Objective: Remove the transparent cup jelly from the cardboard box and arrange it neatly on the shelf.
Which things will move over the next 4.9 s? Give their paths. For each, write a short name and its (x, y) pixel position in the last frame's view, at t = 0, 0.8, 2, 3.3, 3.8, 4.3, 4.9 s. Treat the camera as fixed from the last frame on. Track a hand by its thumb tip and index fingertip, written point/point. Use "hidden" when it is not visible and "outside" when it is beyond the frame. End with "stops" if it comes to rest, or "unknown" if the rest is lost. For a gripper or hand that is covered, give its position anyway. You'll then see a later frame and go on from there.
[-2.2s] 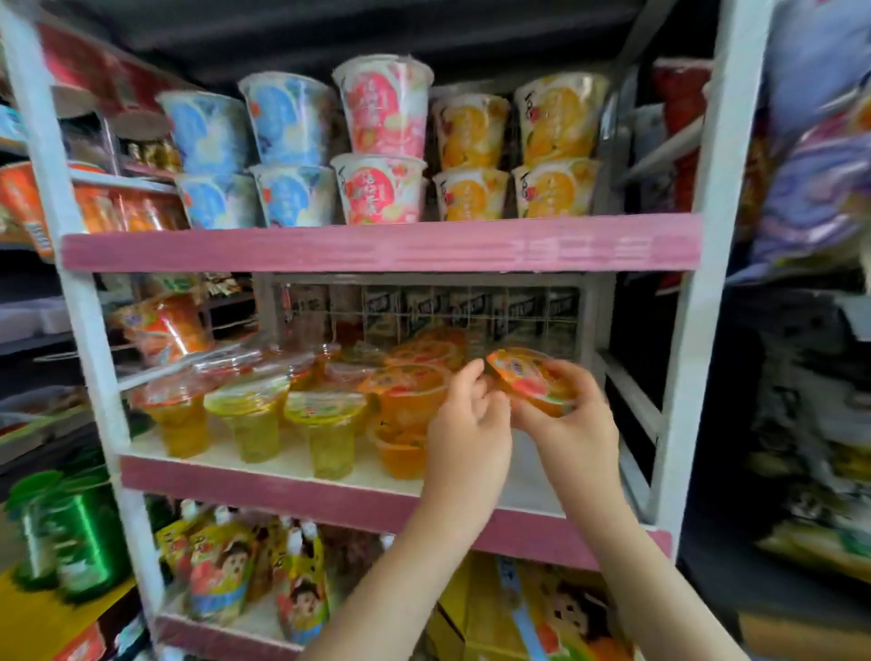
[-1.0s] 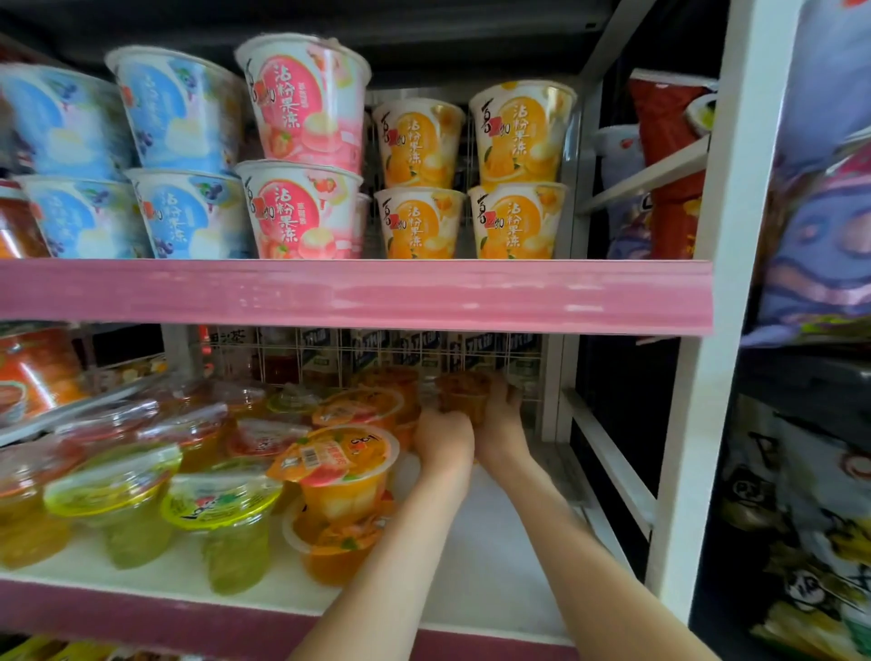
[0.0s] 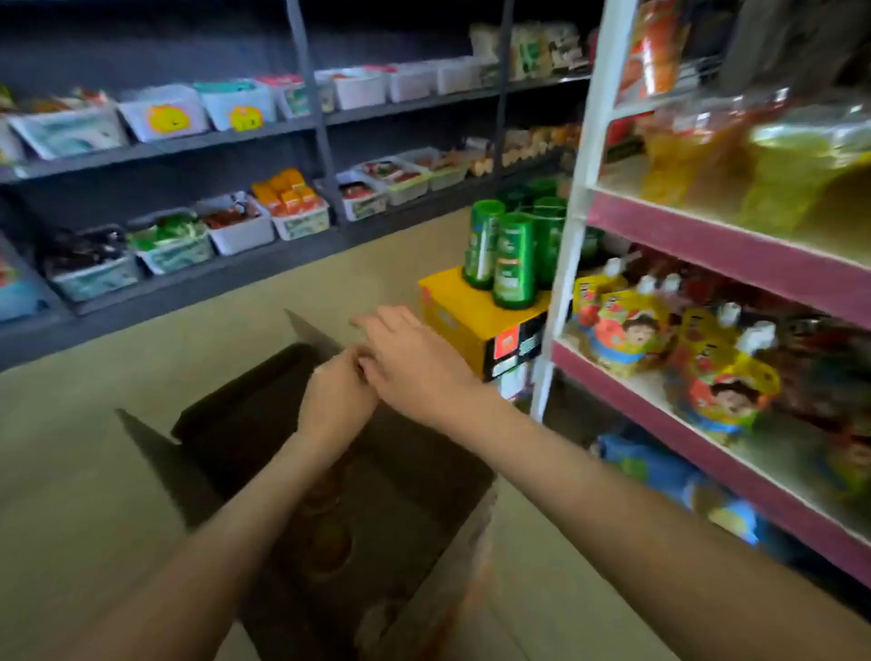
orange jelly cup: hidden hidden (421, 329) outside outside outside hidden
left hand: (372, 365)/(378, 367) (323, 543)/(326, 528) (433, 320)/(423, 303) outside outside outside (344, 424)/(339, 417)
right hand: (369, 349)/(360, 322) (350, 544)/(347, 503) (420, 333)/(447, 295) outside outside outside (324, 422)/(307, 390)

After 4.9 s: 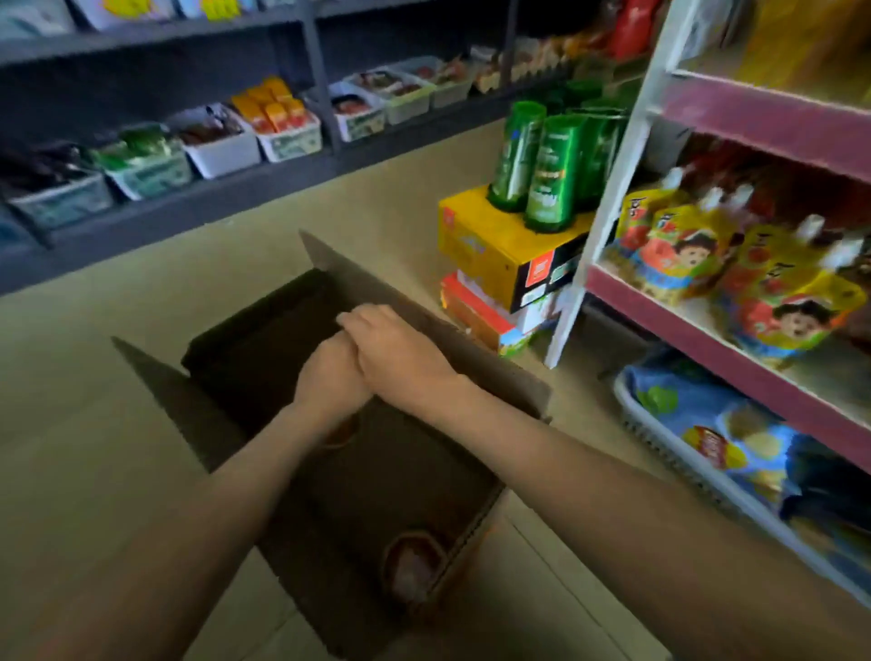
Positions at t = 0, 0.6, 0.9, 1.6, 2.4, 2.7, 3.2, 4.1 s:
orange jelly cup: (414, 567) (414, 567) (421, 570) (458, 364) hidden hidden outside hidden
left hand: (381, 351)/(374, 344) (397, 512)/(398, 503) (416, 515)/(413, 521) (448, 309)/(449, 315) unknown
right hand: (364, 347)/(342, 313) (409, 516)/(408, 500) (425, 515)/(430, 514) (460, 345)/(447, 319) unknown

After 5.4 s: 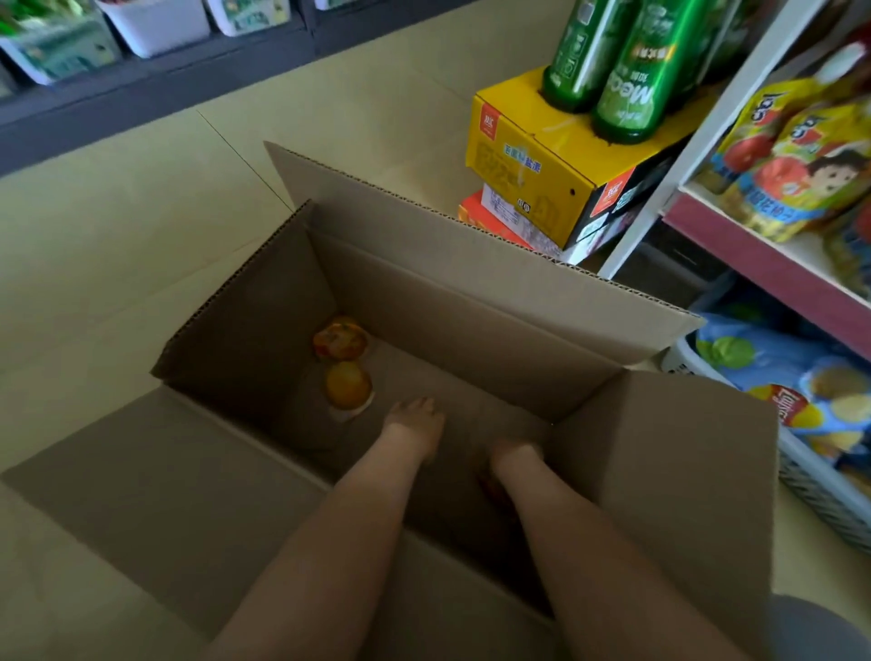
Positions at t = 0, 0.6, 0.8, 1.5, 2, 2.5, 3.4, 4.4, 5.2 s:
orange jelly cup: (498, 477) (454, 386) (474, 356) hidden hidden hidden hidden hidden hidden
left hand: (426, 441)/(441, 403) (444, 366)/(447, 373) (462, 329)/(469, 308) unknown
right hand: (495, 478)/(494, 459) (456, 392)/(450, 345) (480, 360)/(463, 283) outside unknown

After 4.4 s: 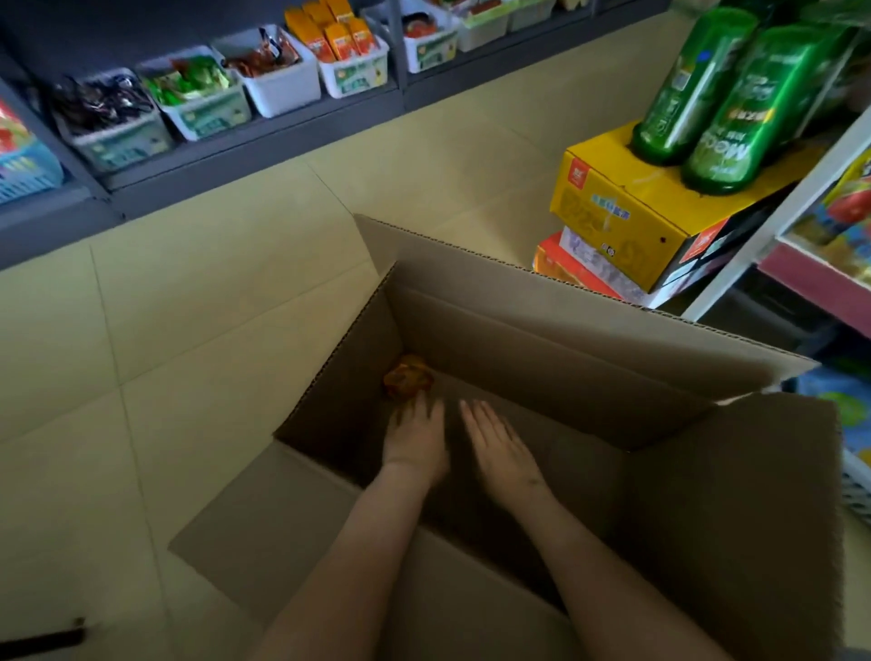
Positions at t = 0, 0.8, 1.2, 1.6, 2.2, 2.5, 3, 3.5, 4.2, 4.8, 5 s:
orange jelly cup: hidden hidden (450, 428) (535, 385) outside hidden hidden hidden hidden hidden hidden
left hand: (439, 438)/(438, 387) (396, 481)/(388, 463) (445, 445)/(440, 430) (512, 364)/(525, 374) unknown
right hand: (484, 451)/(468, 394) (409, 473)/(393, 440) (442, 448)/(457, 406) (518, 432)/(530, 344) outside unknown

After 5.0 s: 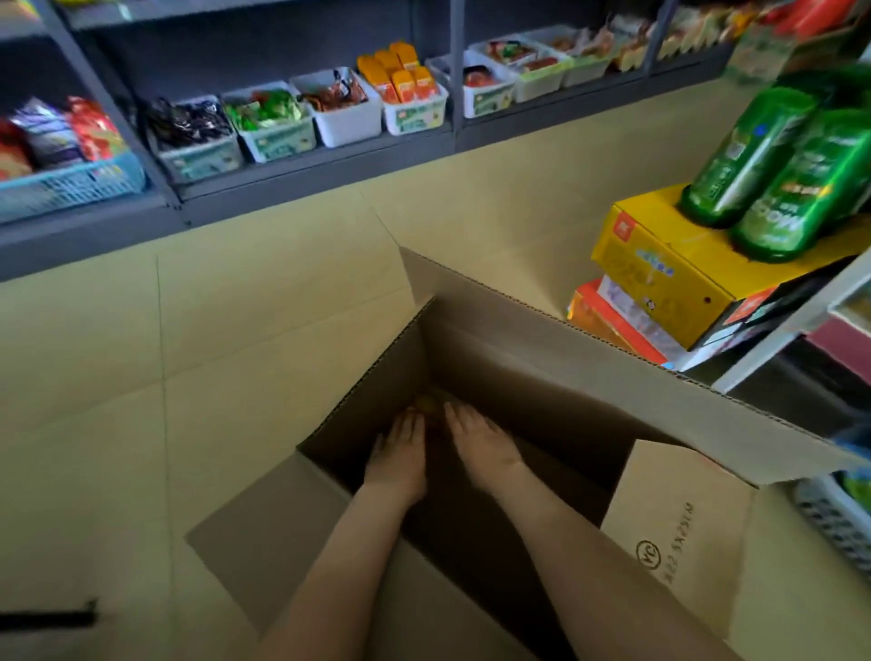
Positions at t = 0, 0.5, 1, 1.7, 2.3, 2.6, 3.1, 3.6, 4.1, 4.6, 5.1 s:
orange jelly cup: (429, 406) (411, 415) (430, 389) outside hidden hidden hidden hidden hidden hidden hidden
left hand: (419, 460)/(415, 405) (404, 458)/(397, 406) (415, 404)/(413, 380) outside unknown
right hand: (473, 458)/(445, 395) (429, 426)/(426, 409) (451, 404)/(436, 366) outside unknown

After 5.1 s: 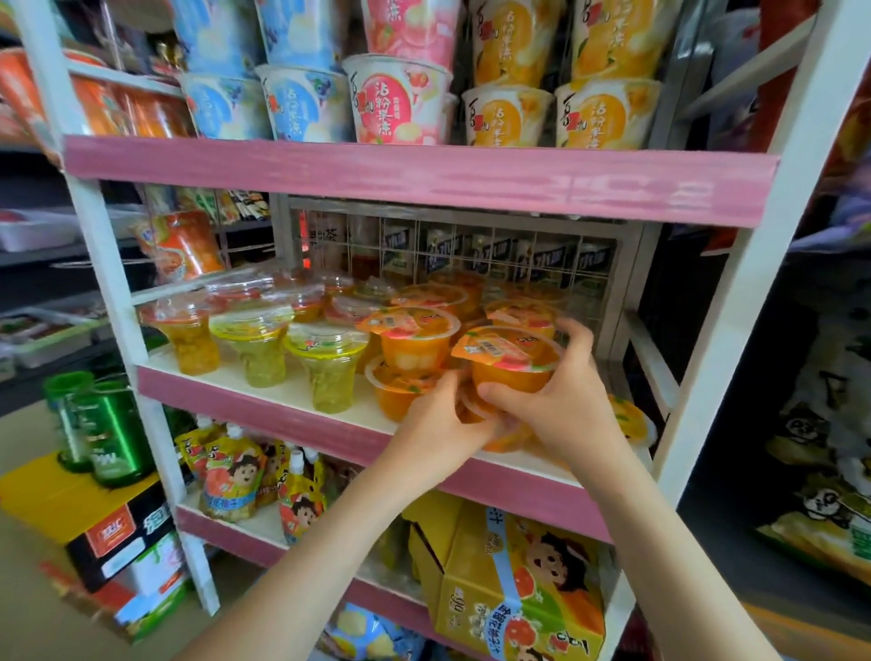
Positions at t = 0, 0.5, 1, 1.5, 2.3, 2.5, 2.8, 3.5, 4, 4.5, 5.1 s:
orange jelly cup: (509, 365) (499, 368) (489, 366) (498, 367) stops
left hand: (526, 420)/(493, 378) (423, 349)/(428, 275) (390, 336)/(420, 315) (421, 269)/(431, 287) (460, 284)/(441, 302) (455, 301)/(461, 296) (453, 302)/(459, 309) (294, 339)/(308, 301) (248, 366)/(279, 320) (226, 359)/(263, 320) (202, 336)/(197, 291)
right hand: (480, 387)/(550, 311) (476, 389)/(478, 314) (437, 366)/(476, 291) (502, 298)/(516, 304) (481, 309)/(512, 312) (462, 311)/(498, 307) (462, 312)/(493, 305) (333, 369)/(339, 310) (339, 382)/(333, 329) (307, 365)/(307, 329) (256, 381)/(261, 317)

